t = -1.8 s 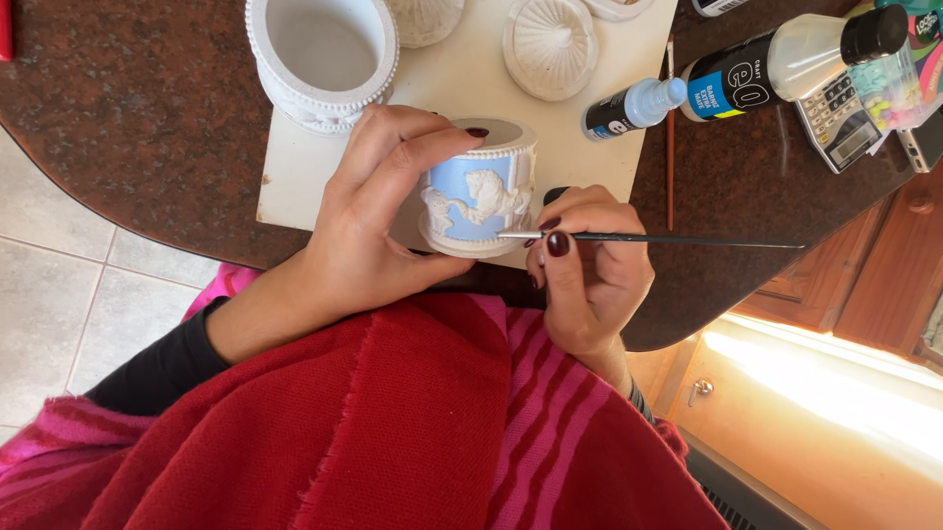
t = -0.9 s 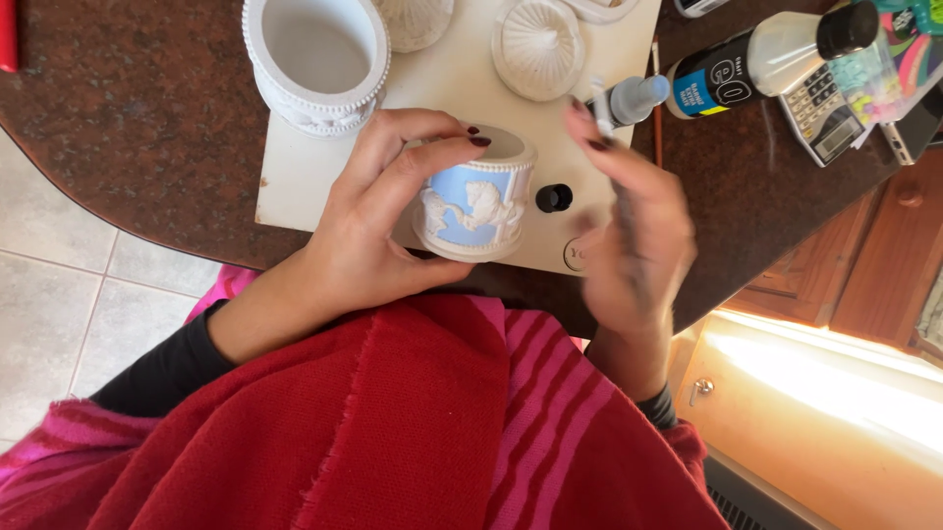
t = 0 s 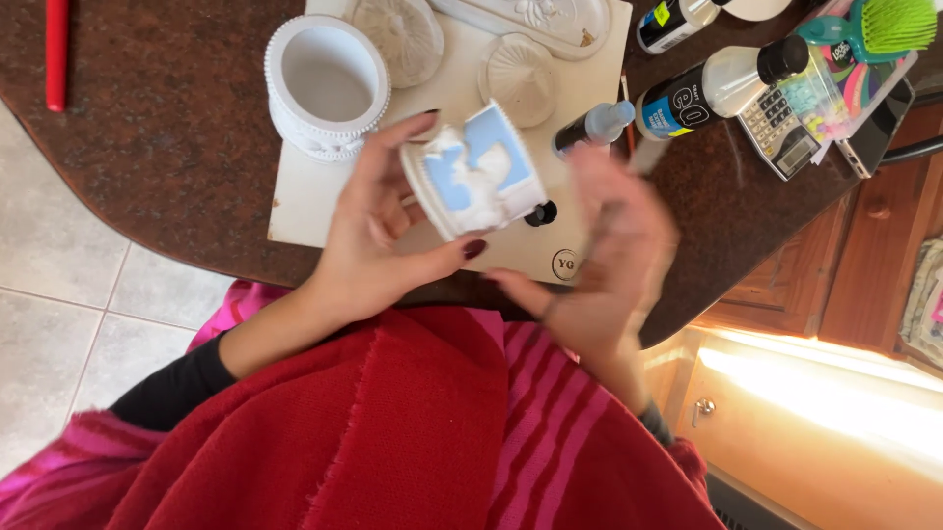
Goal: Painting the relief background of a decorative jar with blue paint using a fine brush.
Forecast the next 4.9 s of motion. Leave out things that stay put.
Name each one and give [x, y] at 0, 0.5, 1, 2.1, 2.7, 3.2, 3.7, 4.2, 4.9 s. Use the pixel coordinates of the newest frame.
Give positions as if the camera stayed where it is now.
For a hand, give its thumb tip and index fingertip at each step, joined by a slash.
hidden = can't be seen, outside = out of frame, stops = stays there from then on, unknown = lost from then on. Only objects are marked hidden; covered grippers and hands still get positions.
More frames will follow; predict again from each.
blue and white relief jar: [473, 172] [465, 227] [467, 224] [464, 224] [463, 224] [460, 223] [461, 222] [462, 224] [463, 236]
fine black-handled paintbrush: [634, 184] [625, 213] [621, 214] [606, 244] [606, 245] [605, 245] [607, 246] [611, 247] [695, 191]
left hand: [466, 251]/[430, 118] [450, 281]/[429, 173] [451, 278]/[431, 170] [449, 283]/[431, 178] [449, 284]/[427, 177] [448, 283]/[427, 177] [449, 282]/[427, 175] [453, 284]/[429, 177] [441, 281]/[431, 183]
right hand: [488, 267]/[599, 171] [573, 207]/[562, 207] [565, 204]/[555, 204] [532, 248]/[553, 231] [531, 246]/[548, 235] [528, 243]/[542, 235] [532, 243]/[547, 235] [536, 242]/[552, 237] [650, 204]/[663, 188]

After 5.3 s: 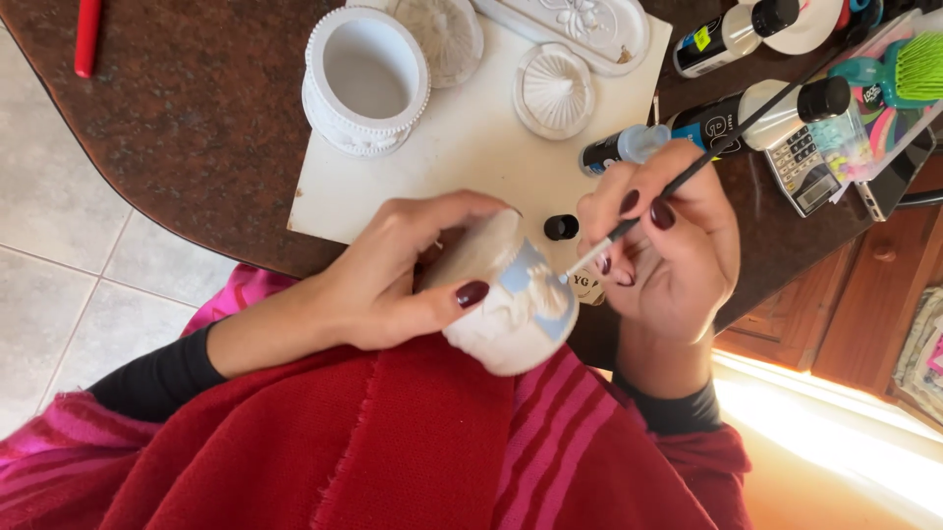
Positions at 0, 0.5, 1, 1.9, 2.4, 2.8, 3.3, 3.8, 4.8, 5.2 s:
blue and white relief jar: [504, 294] [505, 317] [502, 320] stops
fine black-handled paintbrush: [693, 169] [643, 210] [670, 211] [695, 236] [698, 236] [698, 239] [702, 237] [709, 230] [709, 266] [709, 268]
left hand: [472, 297]/[500, 217] [468, 320]/[512, 238] [478, 321]/[511, 247] [474, 327]/[508, 251] stops
right hand: [662, 208]/[641, 217] [646, 214]/[631, 220] [629, 245]/[622, 242] [605, 285]/[606, 262] [607, 288]/[608, 264] [606, 292]/[607, 268] [604, 289]/[609, 266] [612, 278]/[614, 260] [607, 305]/[618, 281] [609, 306]/[617, 281]

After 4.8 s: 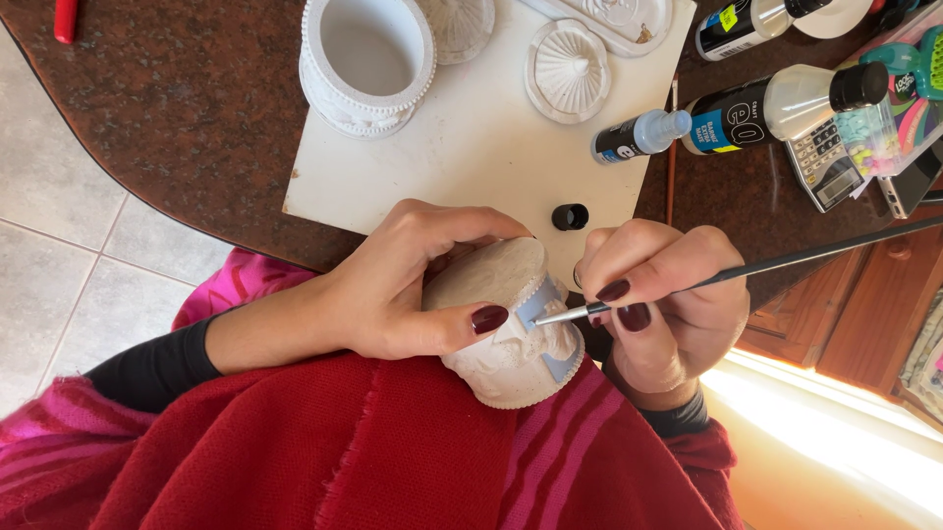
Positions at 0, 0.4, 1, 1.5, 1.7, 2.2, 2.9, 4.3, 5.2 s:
blue and white relief jar: [505, 321] [505, 321] [504, 320] [505, 321] [504, 322] [505, 319] [506, 314] [496, 290] [496, 287]
fine black-handled paintbrush: [740, 271] [741, 273] [739, 270] [744, 264] [743, 262] [741, 268] [761, 276] [683, 397] [684, 396]
left hand: [484, 322]/[521, 251] [483, 322]/[519, 250] [483, 320]/[518, 249] [482, 323]/[519, 249] [485, 324]/[519, 249] [483, 324]/[518, 246] [481, 320]/[516, 234] [468, 310]/[499, 200] [471, 308]/[500, 198]
right hand: [628, 309]/[638, 282] [631, 310]/[638, 283] [627, 304]/[637, 282] [635, 299]/[644, 277] [633, 301]/[643, 275] [625, 301]/[628, 279] [672, 292]/[678, 271] [583, 335]/[608, 339] [571, 343]/[598, 343]

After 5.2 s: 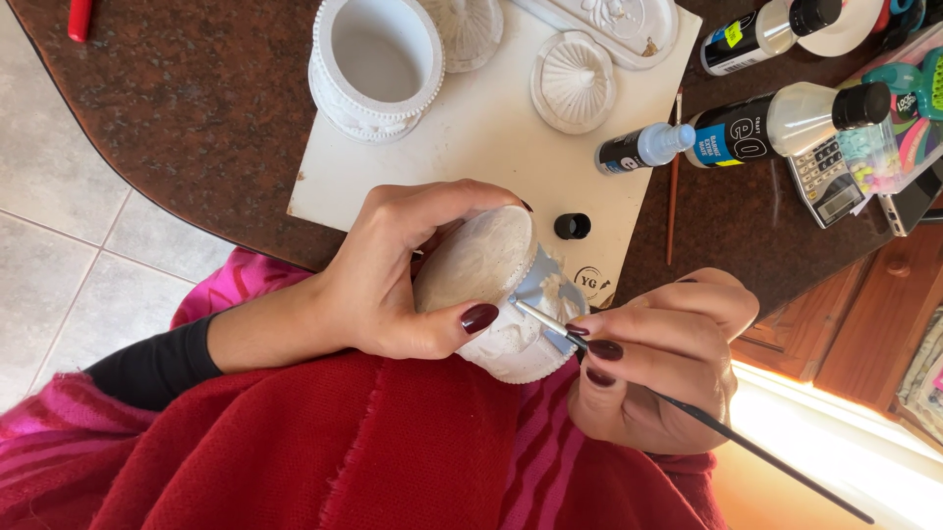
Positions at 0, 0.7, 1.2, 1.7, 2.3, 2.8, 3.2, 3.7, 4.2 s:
blue and white relief jar: [501, 294] [500, 294] [500, 288] [495, 278] [492, 270] stops
fine black-handled paintbrush: [687, 408] [698, 398] [732, 327] [774, 203] [718, 201] [719, 191] [730, 199] [748, 229] [737, 241]
left hand: [476, 315]/[507, 206] [473, 314]/[505, 207] [469, 310]/[505, 198] [469, 322]/[500, 196] [470, 311]/[497, 192] stops
right hand: [575, 352]/[602, 352] [590, 341]/[613, 334] [690, 303]/[703, 296] [662, 255]/[627, 244] [604, 262]/[581, 255] [603, 248]/[579, 239] [612, 256]/[588, 246] [639, 263]/[609, 263] [613, 269]/[588, 256]

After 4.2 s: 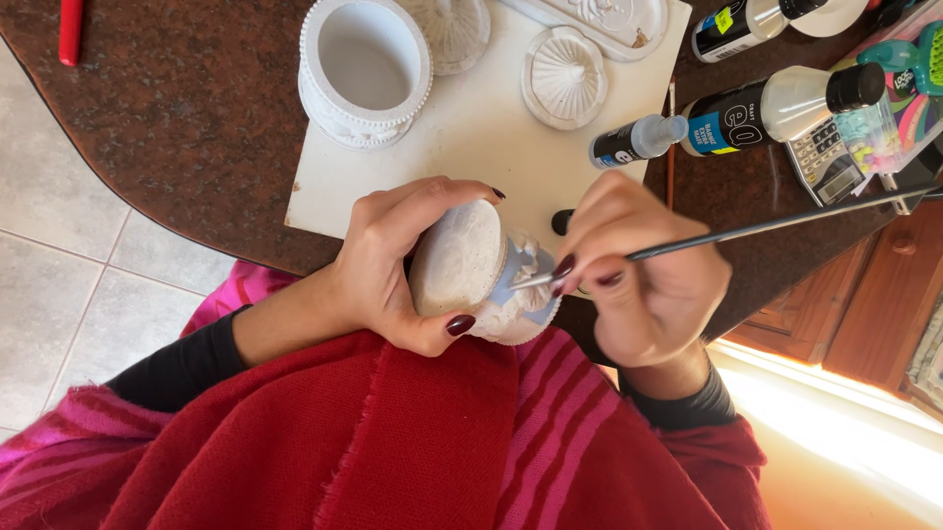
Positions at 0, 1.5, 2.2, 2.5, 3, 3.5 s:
blue and white relief jar: [485, 272] [482, 218] stops
fine black-handled paintbrush: [722, 236] [599, 331] [621, 335] [612, 325] stops
left hand: [466, 317]/[484, 194] [470, 291]/[448, 173] stops
right hand: [599, 269]/[577, 256] [560, 291]/[560, 281] [585, 297]/[581, 283] [576, 280]/[575, 268] [571, 292]/[569, 281] [568, 290]/[565, 276]

